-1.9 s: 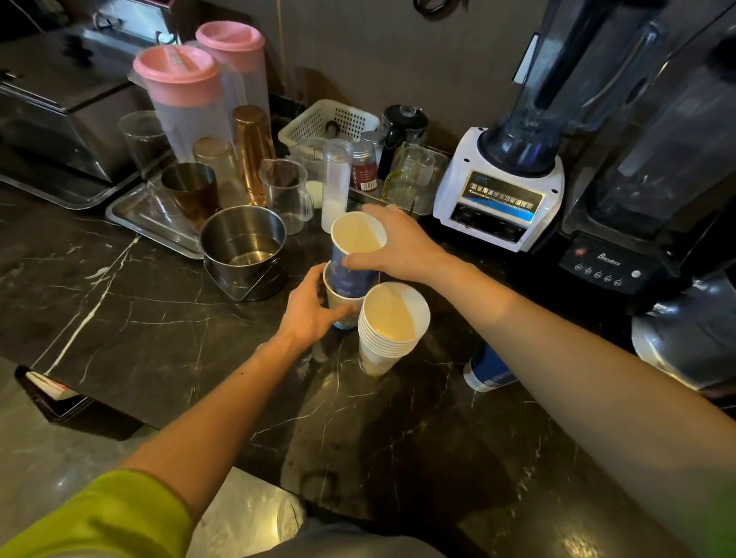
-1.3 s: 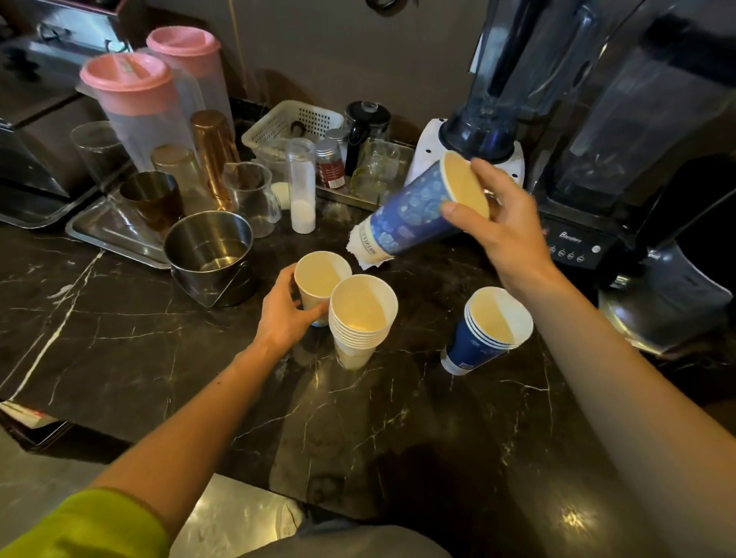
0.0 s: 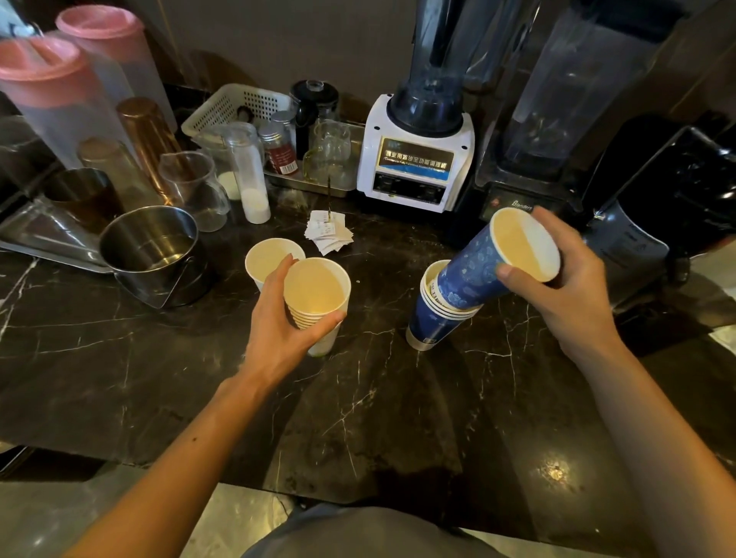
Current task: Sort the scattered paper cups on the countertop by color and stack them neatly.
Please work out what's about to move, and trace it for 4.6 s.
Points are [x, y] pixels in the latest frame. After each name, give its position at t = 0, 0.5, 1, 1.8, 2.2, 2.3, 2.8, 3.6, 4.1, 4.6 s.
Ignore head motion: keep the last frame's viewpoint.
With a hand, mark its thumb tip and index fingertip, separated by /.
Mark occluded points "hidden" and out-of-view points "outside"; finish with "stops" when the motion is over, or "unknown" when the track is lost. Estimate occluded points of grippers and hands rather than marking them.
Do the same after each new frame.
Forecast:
single blue paper cup: [495, 260] [458, 293] hidden hidden hidden hidden hidden hidden hidden hidden
single white paper cup: [271, 267] [271, 267] [271, 267] [268, 276] [286, 188] [309, 180] [327, 258] [307, 285] hidden hidden
left hand: [342, 314]/[295, 255] [341, 315]/[295, 257] [333, 319]/[283, 262] [328, 332]/[295, 282] [328, 334]/[292, 283] [327, 334]/[290, 283] [328, 332]/[295, 283] [327, 330]/[292, 282] [336, 345]/[298, 288] [346, 342]/[311, 294]
right hand: [499, 264]/[528, 213] [444, 315]/[474, 257] [399, 273]/[427, 211] [259, 285]/[258, 237] [307, 183]/[327, 144] [343, 168]/[355, 137] [334, 259]/[337, 199] [297, 301]/[299, 249] [417, 250]/[441, 199] [441, 347]/[475, 295]

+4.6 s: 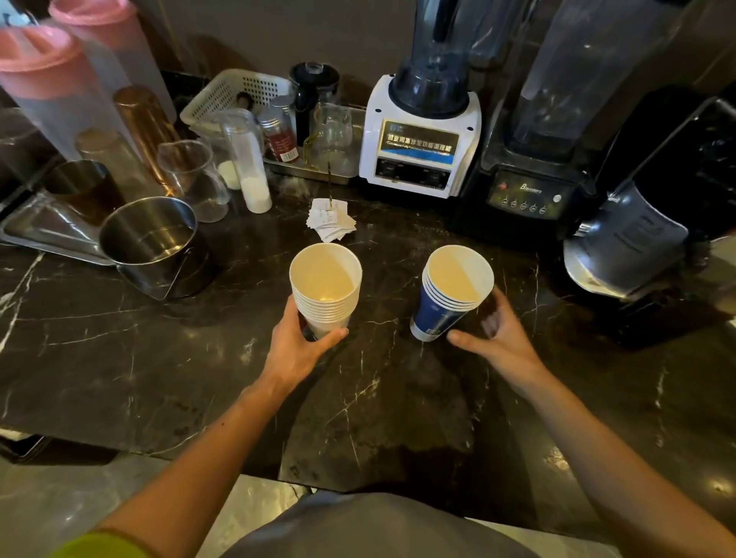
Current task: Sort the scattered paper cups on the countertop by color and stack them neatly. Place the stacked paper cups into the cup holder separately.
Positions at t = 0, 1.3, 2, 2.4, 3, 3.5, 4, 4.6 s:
stack of white paper cups: [325, 291] [617, 329] outside outside hidden hidden hidden hidden
stack of blue paper cups: [449, 293] outside outside hidden hidden hidden hidden hidden
left hand: [347, 333]/[312, 285] [624, 385]/[596, 309] outside unknown
right hand: [444, 337]/[481, 283] [717, 421]/outside outside unknown

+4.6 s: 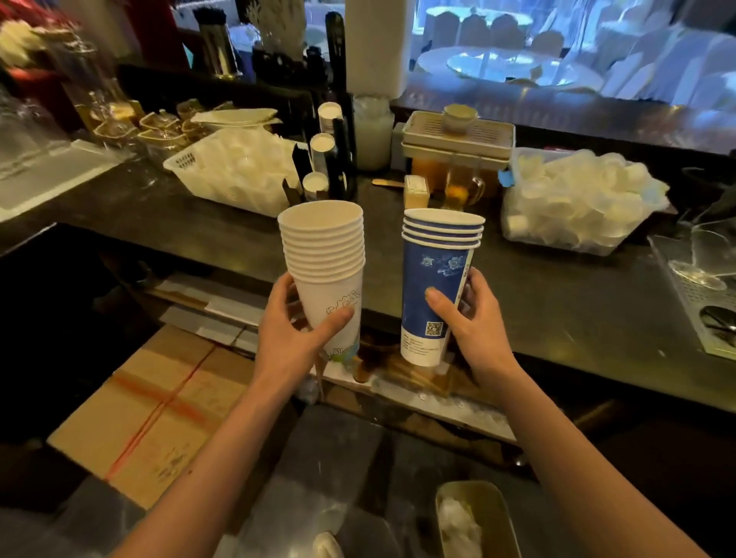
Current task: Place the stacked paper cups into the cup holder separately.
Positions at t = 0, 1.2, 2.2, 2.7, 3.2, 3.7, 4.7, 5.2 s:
stack of white paper cups: [325, 280] [263, 111] [286, 108] [292, 98] [297, 88] [302, 90] hidden hidden
stack of blue paper cups: [435, 285] [348, 136] [369, 142] [363, 142] [345, 118] [345, 118] [315, 134] [300, 131]
left hand: [347, 308]/[304, 262] [268, 139]/[262, 131] [291, 114]/[287, 130] unknown
right hand: [424, 290]/[441, 261] [342, 138]/[357, 125] [364, 142]/[380, 130] [358, 142]/[372, 129] [347, 103]/[343, 119] [344, 100]/[340, 122] [310, 114]/[331, 104] [319, 116]/[320, 99]

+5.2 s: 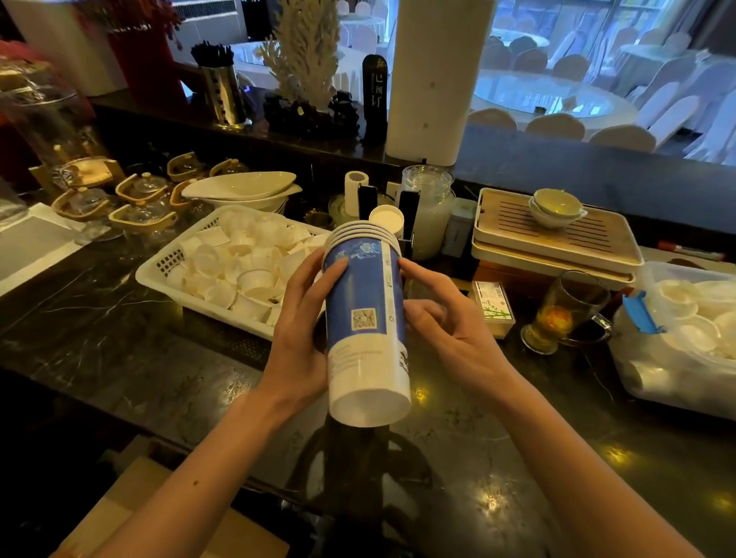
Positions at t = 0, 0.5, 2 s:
stack of blue paper cups: [366, 322] [337, 330] [361, 356]
left hand: [364, 327]/[345, 260] [366, 373]/[319, 296] [355, 349]/[359, 322]
right hand: [406, 306]/[401, 260] [378, 334]/[379, 286] [374, 344]/[370, 323]

